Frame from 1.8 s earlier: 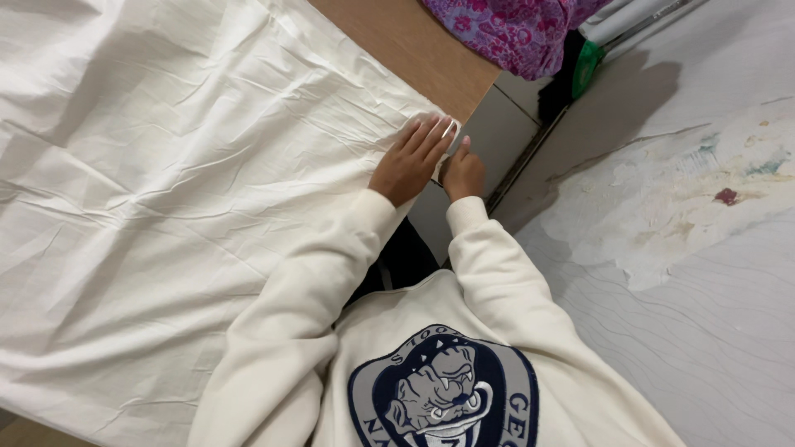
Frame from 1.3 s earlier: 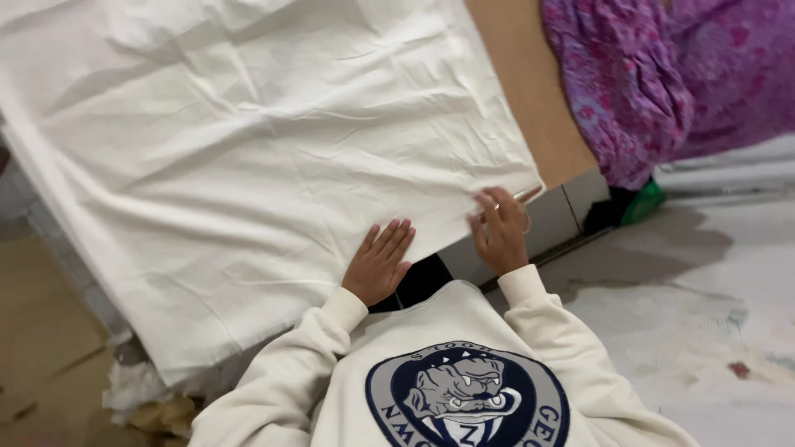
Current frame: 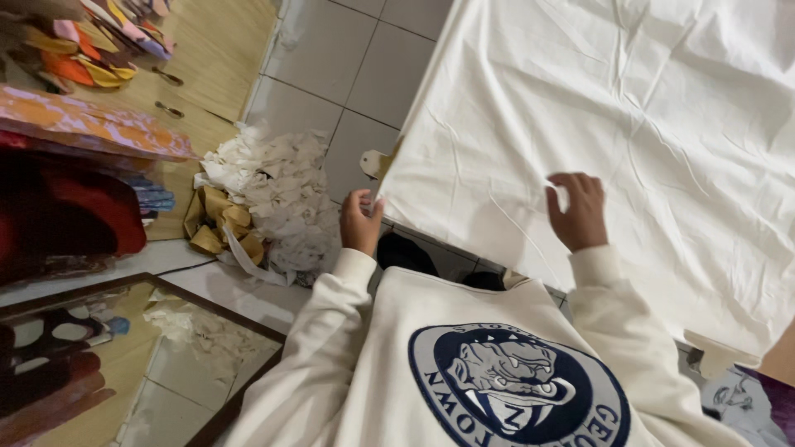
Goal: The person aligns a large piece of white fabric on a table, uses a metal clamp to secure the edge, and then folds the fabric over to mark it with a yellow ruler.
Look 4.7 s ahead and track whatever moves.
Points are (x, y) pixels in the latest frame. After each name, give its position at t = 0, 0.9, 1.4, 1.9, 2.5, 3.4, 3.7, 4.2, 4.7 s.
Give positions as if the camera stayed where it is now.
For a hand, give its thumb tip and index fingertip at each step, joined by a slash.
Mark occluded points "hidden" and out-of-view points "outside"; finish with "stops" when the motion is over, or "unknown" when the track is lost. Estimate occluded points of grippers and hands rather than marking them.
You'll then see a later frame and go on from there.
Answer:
large white fabric sheet: (609, 137) (537, 81) (524, 77) (525, 76) (551, 102) (619, 97) (582, 119) (559, 71) (608, 8)
left hand: (383, 203)/(369, 194) (381, 210)/(377, 214) (380, 210)/(373, 212) (368, 201)/(363, 195) (427, 191)/(430, 155) (414, 214)/(428, 171) (393, 198)/(423, 167) (370, 183)/(404, 171) (401, 132)/(407, 139)
right hand: (549, 191)/(549, 182) (406, 135)/(405, 137) (402, 132)/(401, 133) (404, 143)/(403, 134) (411, 125)/(408, 91) (472, 105)/(506, 82) (507, 179)/(557, 195) (419, 162)/(447, 150) (412, 140)/(447, 140)

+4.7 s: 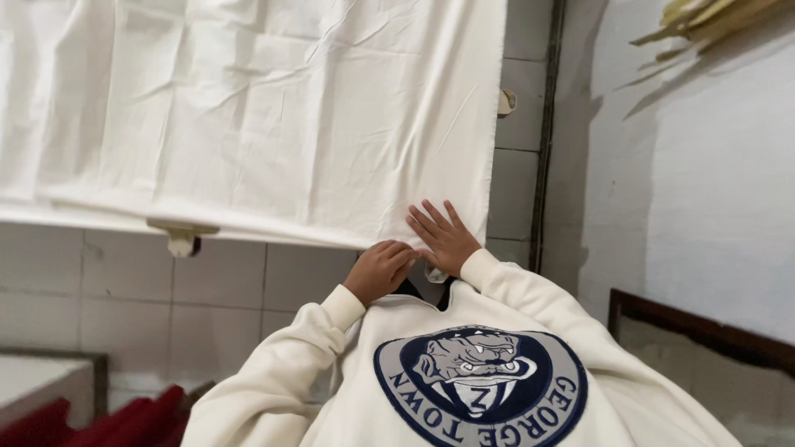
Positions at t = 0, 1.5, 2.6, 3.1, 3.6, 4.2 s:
large white fabric sheet: (261, 112) (293, 66) (296, 76) (290, 79) stops
large metal clamp: (435, 272) (447, 267) (426, 280) (428, 285) (456, 268) (458, 263)
left hand: (415, 263)/(418, 256) (417, 255)/(425, 249) (413, 259)/(453, 248) (411, 260)/(449, 250) (410, 261)/(445, 251) (405, 252)/(425, 243)
right hand: (414, 251)/(404, 218) (484, 274)/(461, 276) (470, 280)/(442, 295) (469, 286)/(445, 300) (492, 276)/(467, 285) (489, 281)/(469, 280)

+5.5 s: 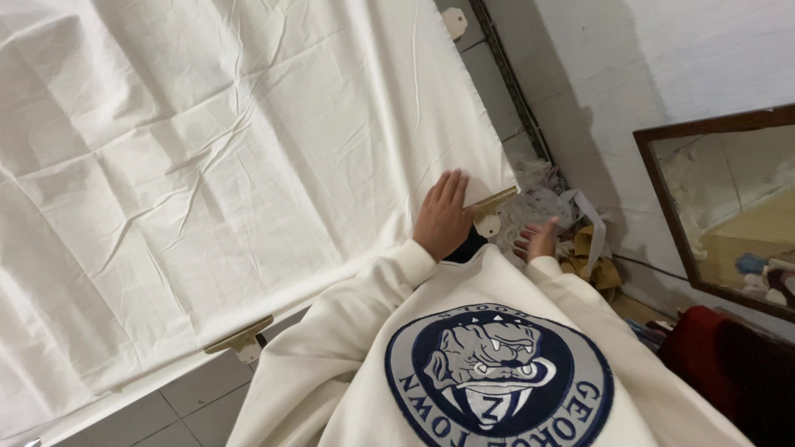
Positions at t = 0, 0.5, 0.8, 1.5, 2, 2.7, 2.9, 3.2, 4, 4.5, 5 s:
large white fabric sheet: (224, 174) (221, 146) (234, 149) (254, 157) (253, 162) (255, 168) (251, 168) (250, 166) (255, 170) (263, 134) (171, 178)
large metal clamp: (453, 22) (453, 22) (453, 22) (446, 37) (431, 8) (429, 26) (430, 27) (434, 25) (430, 30) (438, 41) (435, 64)
left hand: (476, 207)/(467, 176) (480, 112)/(455, 81) (464, 88)/(431, 62) (461, 85)/(433, 58) (464, 97)/(443, 54) (472, 101)/(442, 76) (474, 102)/(443, 79) (475, 105)/(441, 86) (473, 110)/(440, 90) (403, 172)/(367, 162) (331, 310)/(294, 312)
right hand: (556, 217)/(526, 225) (556, 142)/(552, 152) (474, 11)/(469, 41) (449, 1)/(448, 34) outside outside/(446, 11) outside/(444, 17) outside/(445, 20) outside/(444, 20) (441, 50)/(445, 23) (367, 194)/(370, 142)

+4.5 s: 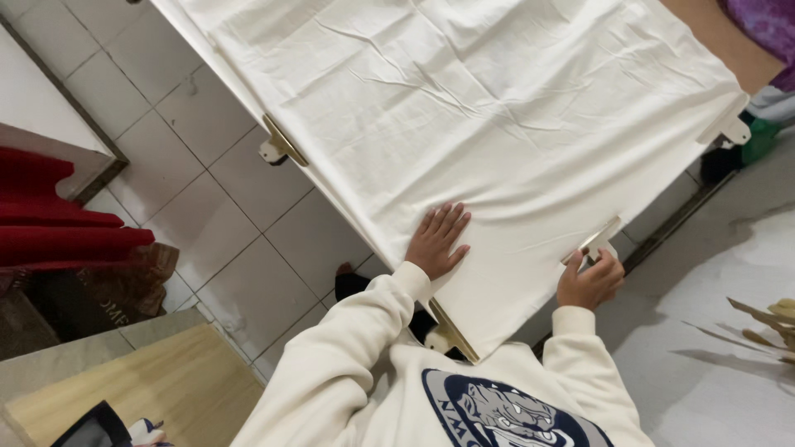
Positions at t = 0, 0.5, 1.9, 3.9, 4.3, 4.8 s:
large white fabric sheet: (472, 124) (421, 61) outside outside outside outside
left hand: (469, 248)/(469, 214) (326, 214)/(318, 182) outside outside outside outside
right hand: (581, 252)/(603, 250) (445, 219)/(490, 211) (430, 155)/(443, 164) unknown

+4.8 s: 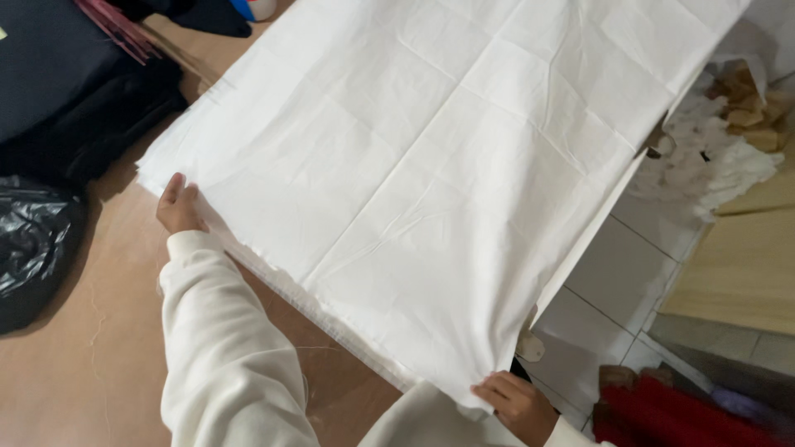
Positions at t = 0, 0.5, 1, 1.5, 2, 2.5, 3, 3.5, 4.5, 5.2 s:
large white fabric sheet: (435, 161) (417, 177) (415, 183) (429, 171) (426, 164) (420, 163) (411, 164) (428, 166) (443, 159) (425, 194)
left hand: (190, 182)/(176, 175) (175, 176)/(157, 170) (184, 179)/(167, 170) (176, 178)/(162, 174) (168, 176)/(160, 163) (161, 169)/(141, 172) (150, 166)/(135, 170) (156, 172)/(138, 172) (537, 311)/(527, 272) (476, 383)/(481, 349)
right hand: (487, 390)/(474, 388) (531, 439)/(513, 444) (494, 415)/(487, 416) (500, 405)/(490, 408) (496, 403)/(488, 408) (492, 409)/(488, 404) (491, 415)/(493, 408) (472, 433)/(477, 407) (474, 406)/(468, 398) (468, 414)/(465, 410)

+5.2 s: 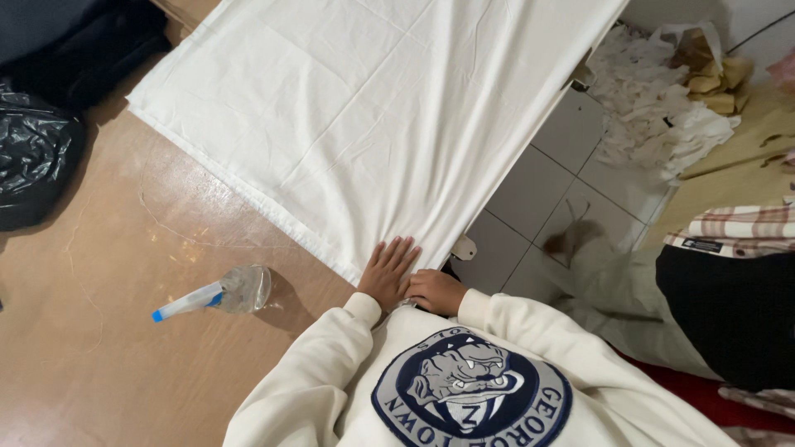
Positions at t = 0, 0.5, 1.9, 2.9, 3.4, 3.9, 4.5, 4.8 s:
large white fabric sheet: (366, 106) (358, 136) (368, 157) (370, 159) (373, 155) (368, 151) (358, 147) (352, 141)
large metal clamp: (462, 248) (462, 248) (462, 248) (462, 248) (462, 248) (462, 248) (468, 247) (478, 252)
left hand: (415, 276)/(421, 248) (430, 292)/(423, 275) (410, 285)/(417, 280) (416, 302)/(421, 287) (416, 301)/(421, 287) (430, 299)/(424, 288) (443, 268)/(448, 254) (448, 271)/(459, 244)
right hand: (407, 300)/(406, 298) (473, 219)/(472, 214) (470, 224)/(470, 220) (473, 225)/(471, 223) (472, 225)/(472, 222) (497, 214)/(491, 216) (487, 224)/(472, 244) (506, 239)/(496, 251)

